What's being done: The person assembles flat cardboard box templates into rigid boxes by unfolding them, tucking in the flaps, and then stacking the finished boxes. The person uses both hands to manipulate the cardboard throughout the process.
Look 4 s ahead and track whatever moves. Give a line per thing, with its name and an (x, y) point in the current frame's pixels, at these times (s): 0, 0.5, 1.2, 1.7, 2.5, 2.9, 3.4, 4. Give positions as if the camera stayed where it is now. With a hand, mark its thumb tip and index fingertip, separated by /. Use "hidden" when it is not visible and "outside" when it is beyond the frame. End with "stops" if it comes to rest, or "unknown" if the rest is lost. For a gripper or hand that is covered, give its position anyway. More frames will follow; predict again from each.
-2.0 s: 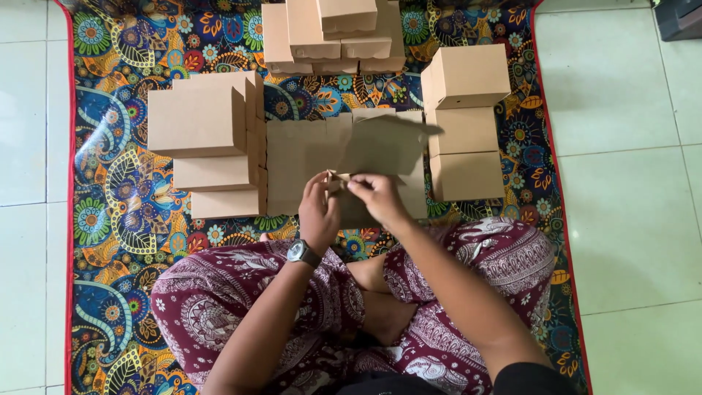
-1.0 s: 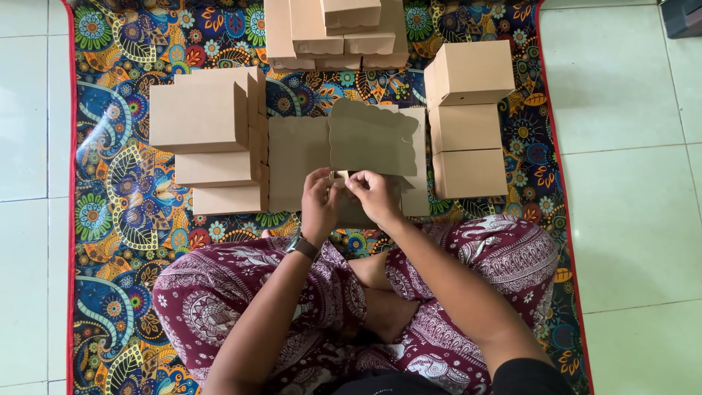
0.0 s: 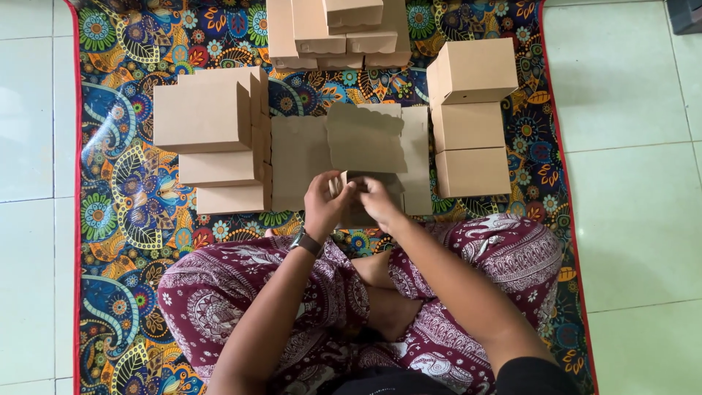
brown cardboard box with scalloped lid: (367, 162) (344, 145) (330, 184) (331, 170) (326, 169) (335, 159) (358, 173) (363, 177)
left hand: (352, 188)/(338, 176) (316, 169)/(317, 164) (334, 179)/(331, 168) (362, 195)/(362, 181) (356, 188)/(355, 176) (362, 202)/(362, 176) (311, 161)/(286, 151) (344, 179)/(343, 174)
right hand: (349, 186)/(348, 183) (380, 164)/(394, 158) (357, 205)/(359, 185) (373, 185)/(373, 187) (355, 185)/(361, 180) (356, 183)/(371, 176) (385, 180)/(399, 157) (368, 168)/(366, 171)

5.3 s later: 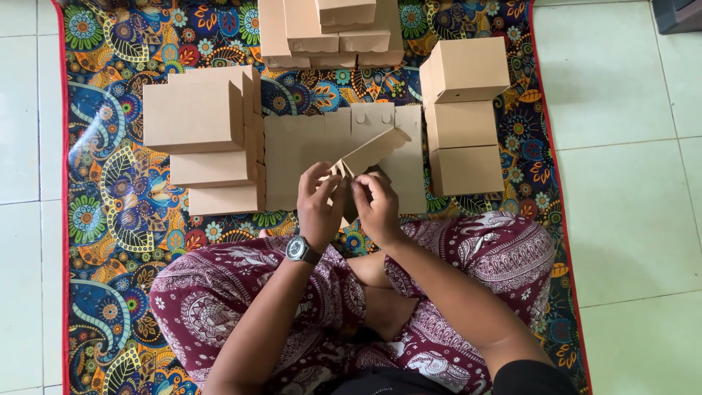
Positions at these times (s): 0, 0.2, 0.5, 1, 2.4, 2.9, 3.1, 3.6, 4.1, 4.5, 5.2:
brown cardboard box with scalloped lid: (360, 170) (362, 168) (366, 166) (368, 166) (360, 176) (351, 181) (354, 176) (345, 186) stops
left hand: (343, 179)/(340, 179) (342, 180)/(338, 180) (342, 182)/(340, 179) (354, 188)/(332, 168) (312, 174)/(313, 155) (299, 168)/(292, 147) (321, 171)/(309, 171) (341, 184)/(338, 185) (347, 187)/(348, 182) stops
right hand: (355, 183)/(352, 183) (351, 182)/(350, 185) (346, 185)/(343, 187) (347, 183)/(345, 187) (395, 148)/(417, 132) (394, 158)/(395, 150) (384, 159)/(380, 161) (363, 176)/(361, 175) (354, 182)/(356, 181) stops

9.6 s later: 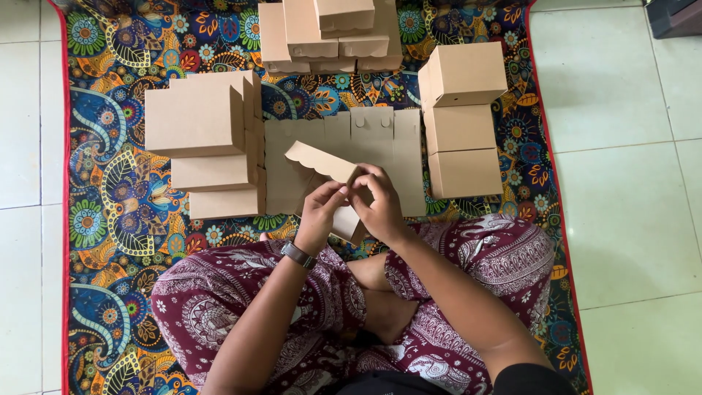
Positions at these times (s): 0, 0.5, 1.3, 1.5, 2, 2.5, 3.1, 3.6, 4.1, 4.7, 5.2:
brown cardboard box with scalloped lid: (333, 184) (334, 184) (344, 161) (352, 169) (348, 174) (347, 174) (349, 161) (349, 161) (343, 152) (352, 159) (354, 160)
left hand: (345, 189)/(348, 186) (344, 189)/(346, 184) (305, 168)/(294, 131) (313, 173)/(305, 146) (306, 173)/(314, 152) (304, 166)/(298, 167) (325, 174)/(315, 166) (324, 179)/(315, 167) (324, 168)/(314, 166) (347, 179)/(325, 154) (343, 181)/(327, 156)
right hand: (346, 190)/(355, 189) (347, 191)/(354, 188) (383, 159)/(392, 115) (385, 163)/(390, 133) (397, 167)/(379, 144) (383, 163)/(392, 159) (378, 165)/(385, 168) (379, 166)/(386, 165) (373, 177)/(376, 156) (377, 163)/(377, 152) (377, 163)/(376, 157)

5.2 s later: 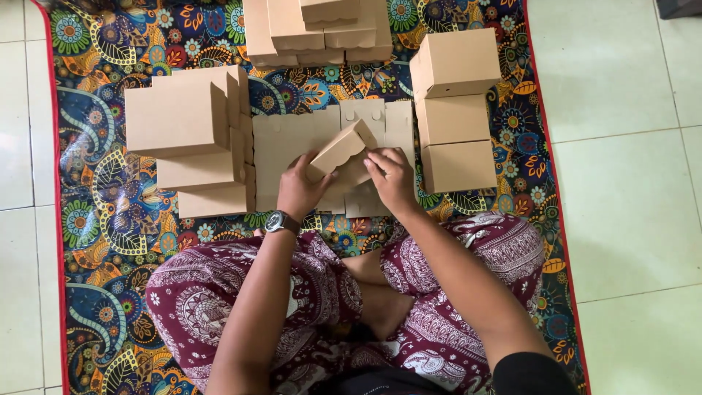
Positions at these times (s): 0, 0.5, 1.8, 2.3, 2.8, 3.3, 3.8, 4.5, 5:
brown cardboard box with scalloped lid: (344, 156) (346, 153) (397, 128) (468, 119) stops
left hand: (334, 177)/(318, 152) (337, 182)/(319, 153) (330, 174)/(312, 137) (330, 177)/(321, 153) (331, 178)/(324, 158) (337, 228)/(342, 187) (342, 191)/(340, 191) (345, 199)/(344, 185) (346, 197)/(345, 184)
right hand: (367, 159)/(366, 152) (370, 160)/(378, 149) (427, 124)/(439, 109) (505, 118)/(511, 111) (501, 111)/(506, 111) (507, 109)/(515, 112) (505, 109)/(514, 110) (432, 101)/(446, 71) (432, 105)/(449, 73)

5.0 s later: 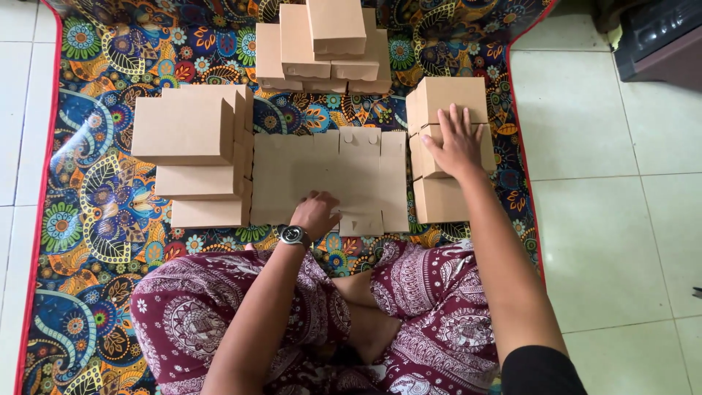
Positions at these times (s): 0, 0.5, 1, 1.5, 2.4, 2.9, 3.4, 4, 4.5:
brown cardboard box with scalloped lid: (453, 149) (453, 147) (453, 147) (453, 147) (463, 166) (457, 170) stops
brown cardboard box: (450, 102) (450, 102) (450, 102) (450, 102) (458, 117) (452, 121) stops
left hand: (338, 217)/(337, 205) (380, 229)/(381, 209) (446, 214)/(427, 195) (423, 173)/(402, 165) (465, 151)/(429, 136) (458, 160)/(424, 143) (458, 161)/(423, 143) (459, 163)/(422, 144) (426, 152)/(410, 144)
right hand: (424, 137)/(439, 111) (506, 152)/(513, 161) (500, 153)/(486, 175) (515, 128)/(515, 135) (505, 133)/(490, 136) (495, 136)/(485, 138) (494, 141)/(487, 142) (494, 141)/(487, 142) (502, 140)/(495, 136)

